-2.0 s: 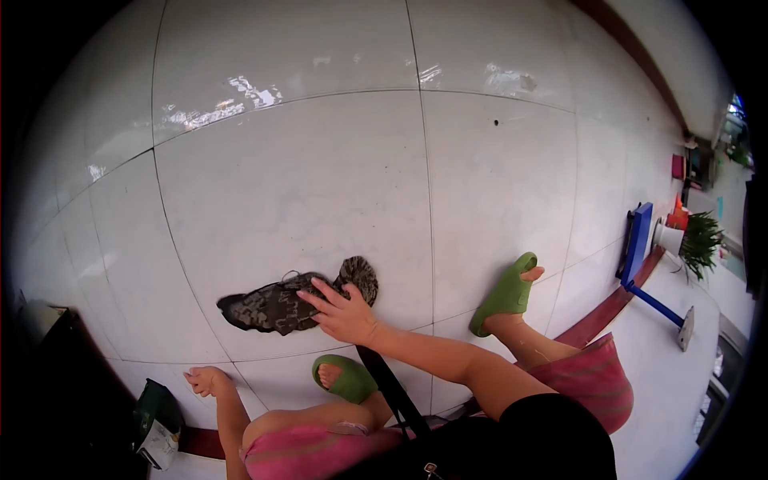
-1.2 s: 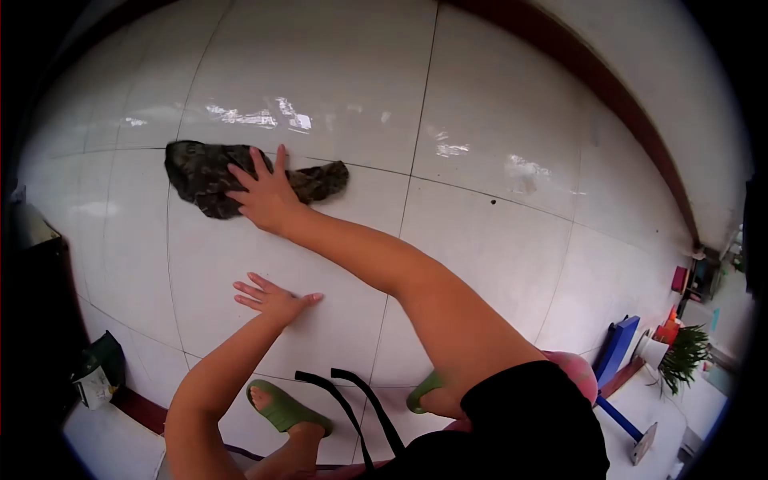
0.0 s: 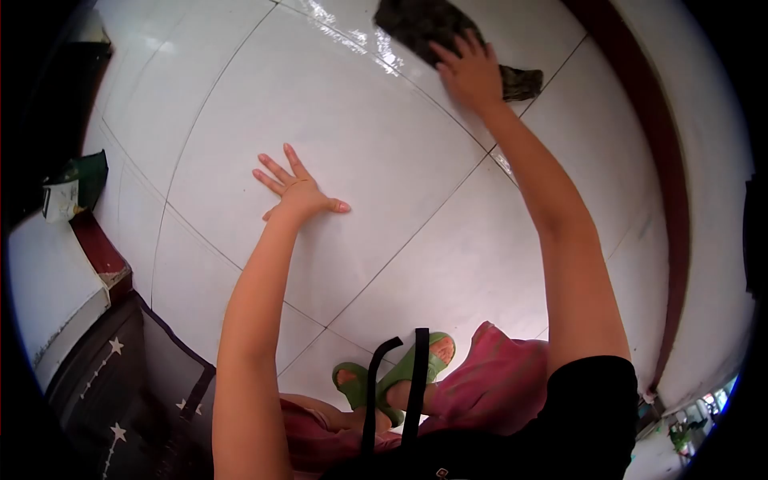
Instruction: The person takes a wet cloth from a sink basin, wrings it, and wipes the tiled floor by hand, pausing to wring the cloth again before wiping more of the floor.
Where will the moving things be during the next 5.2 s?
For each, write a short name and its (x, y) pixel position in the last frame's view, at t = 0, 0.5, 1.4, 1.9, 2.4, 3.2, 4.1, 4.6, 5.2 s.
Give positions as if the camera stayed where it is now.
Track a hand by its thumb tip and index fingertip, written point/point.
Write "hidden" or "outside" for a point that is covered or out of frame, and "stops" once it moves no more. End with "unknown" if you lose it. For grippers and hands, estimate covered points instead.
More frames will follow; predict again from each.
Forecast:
dark camouflage-patterned cloth: (442, 34) (349, 157) (256, 338) (254, 352) (320, 378) (364, 401) (404, 391) (365, 367) (430, 344)
left hand: (349, 207)/(280, 152) (342, 316)/(288, 318) (337, 347)/(287, 339) (276, 358)/(258, 355) (333, 383)/(312, 381) (379, 402)/(362, 402) (413, 396)/(404, 393) (387, 367)/(368, 372) (433, 376)/(424, 380)
right hand: (445, 68)/(440, 47) (372, 167)/(366, 146) (279, 343)/(270, 341) (299, 354)/(285, 354) (346, 376)/(330, 382) (372, 392)/(366, 402) (438, 392)/(423, 399) (389, 362)/(373, 366) (422, 352)/(412, 355)

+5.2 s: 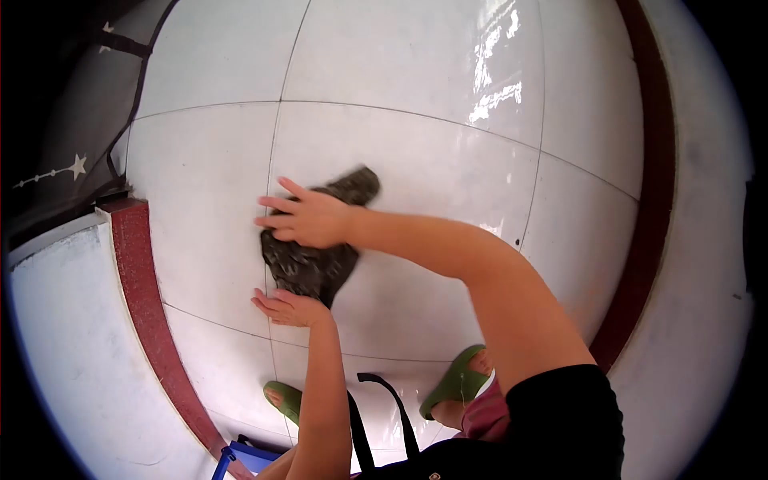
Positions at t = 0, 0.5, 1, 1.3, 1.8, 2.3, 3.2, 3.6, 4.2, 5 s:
dark camouflage-patterned cloth: (314, 247) (479, 43) (473, 278) (480, 235) (583, 327) (565, 380) (380, 249) (282, 138) (234, 311) (313, 419)
left hand: (269, 288)/(253, 285) (257, 256)/(239, 252) (368, 275)/(346, 249) (445, 283)/(434, 249) (400, 281)/(397, 253) (374, 307)/(364, 279) (365, 342)/(342, 314) (364, 342)/(344, 312) (246, 417)/(236, 419) (240, 418)/(235, 420)
right hand: (299, 244)/(287, 234) (486, 60)/(479, 38) (479, 328)/(474, 308) (494, 241)/(502, 211) (578, 336)/(588, 342) (582, 382)/(585, 382) (390, 265)/(372, 249) (267, 174)/(250, 154) (245, 319)/(226, 310) (324, 429)/(311, 426)

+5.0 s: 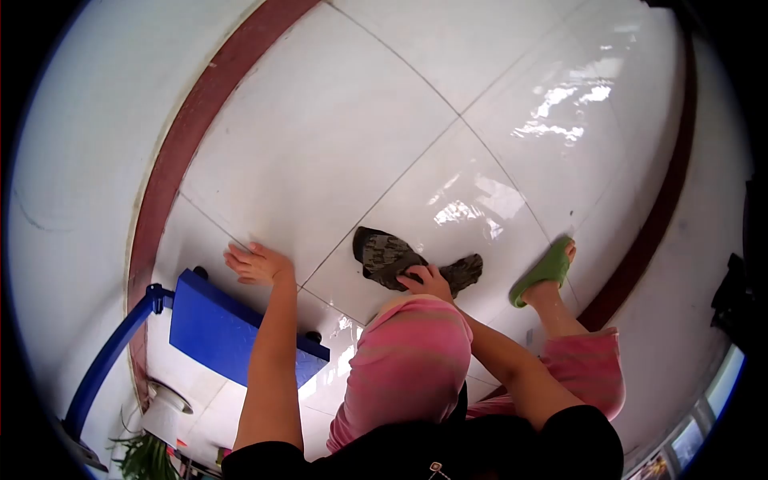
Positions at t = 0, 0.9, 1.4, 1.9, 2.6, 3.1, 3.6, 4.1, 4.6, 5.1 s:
dark camouflage-patterned cloth: (406, 263) (555, 120) (569, 257) (613, 201) (573, 325) (548, 286) (535, 361) (513, 354) (506, 357) (500, 449)
left hand: (250, 240)/(229, 245) (240, 240)/(222, 242) (513, 208)/(523, 185) (525, 208)/(534, 188) (525, 210)/(533, 189) (521, 208)/(531, 189) (519, 202)/(529, 185) (517, 200)/(526, 183) (463, 327)/(476, 293) (507, 416)/(499, 419)
right hand: (411, 284)/(398, 273) (550, 133)/(564, 124) (552, 261)/(567, 255) (608, 211)/(617, 208) (576, 329)/(579, 329) (528, 297)/(544, 294) (529, 365)/(534, 370) (495, 344)/(510, 350) (491, 361)/(502, 356) (498, 479)/(518, 462)

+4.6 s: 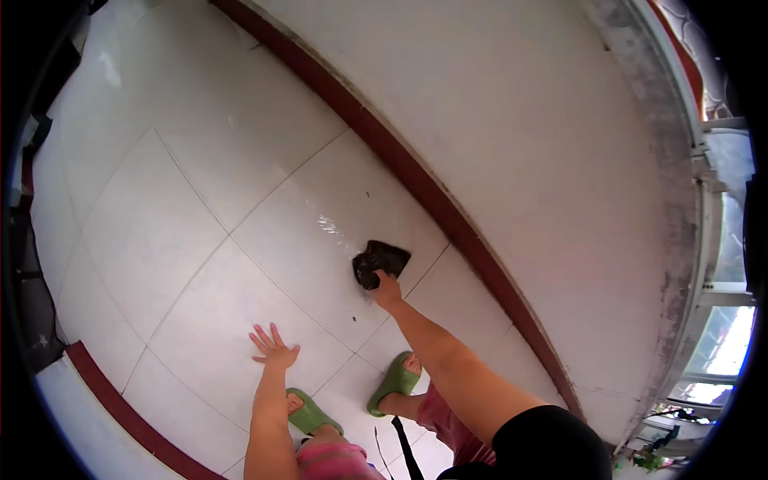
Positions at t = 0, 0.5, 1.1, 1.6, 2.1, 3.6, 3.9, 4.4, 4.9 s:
dark camouflage-patterned cloth: (378, 263) (382, 424) outside (658, 449) (672, 440) (668, 405) (664, 408) (652, 405) (657, 408)
left hand: (302, 342)/(271, 323) (351, 379)/(365, 378) unknown
right hand: (370, 292)/(374, 270) (402, 461)/(388, 430) unknown

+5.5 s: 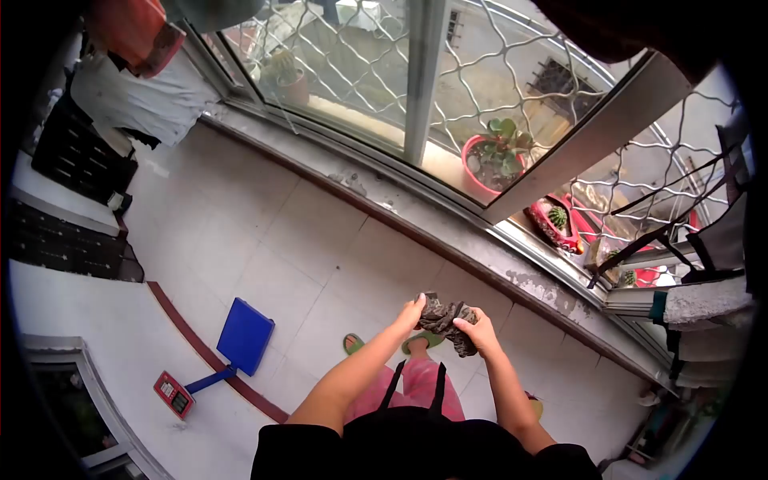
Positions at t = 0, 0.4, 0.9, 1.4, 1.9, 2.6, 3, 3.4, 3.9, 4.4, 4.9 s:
dark camouflage-patterned cloth: (446, 322) (314, 316) (262, 291) (219, 250) (209, 263) (218, 312) (213, 283) (221, 202) (209, 229) (258, 165) (242, 162)
left hand: (423, 293)/(429, 305) (282, 315)/(300, 316) (234, 298)/(249, 296) (212, 269)/(223, 267) (233, 296)/(226, 305) (256, 308)/(245, 311) (247, 284)/(234, 284) (237, 254)/(223, 262) stops
right hand: (455, 319)/(461, 311) (335, 320)/(335, 308) (278, 274)/(276, 272) (217, 229)/(216, 232) (224, 266)/(219, 264) (222, 312)/(218, 316) (212, 282)/(208, 285) (220, 211)/(220, 204) (207, 229)/(203, 227) (261, 171)/(264, 163) (238, 161)/(238, 158)

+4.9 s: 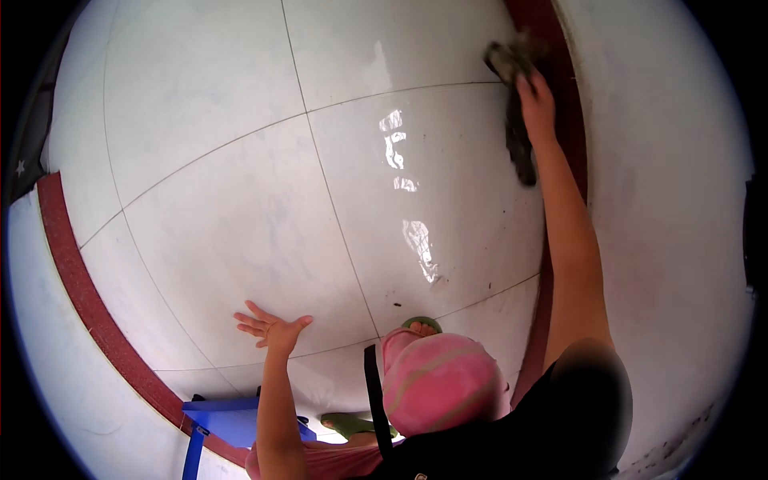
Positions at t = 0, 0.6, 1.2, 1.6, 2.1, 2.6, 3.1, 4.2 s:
dark camouflage-patterned cloth: (516, 96) (333, 273) (527, 248) (524, 318) (424, 296) (467, 240) (360, 374) (321, 401)
left hand: (309, 321)/(244, 304) (309, 320)/(245, 304) (311, 320)/(244, 301) (312, 320)/(244, 303) (311, 322)/(244, 303) (309, 316)/(243, 302) (341, 387)/(313, 384) (386, 403)/(361, 408)
right hand: (515, 82)/(514, 68) (338, 299)/(325, 287) (518, 247)/(534, 241) (558, 307)/(565, 298) (410, 336)/(405, 313) (452, 248)/(468, 227) (373, 391)/(358, 386) (328, 407)/(315, 408)

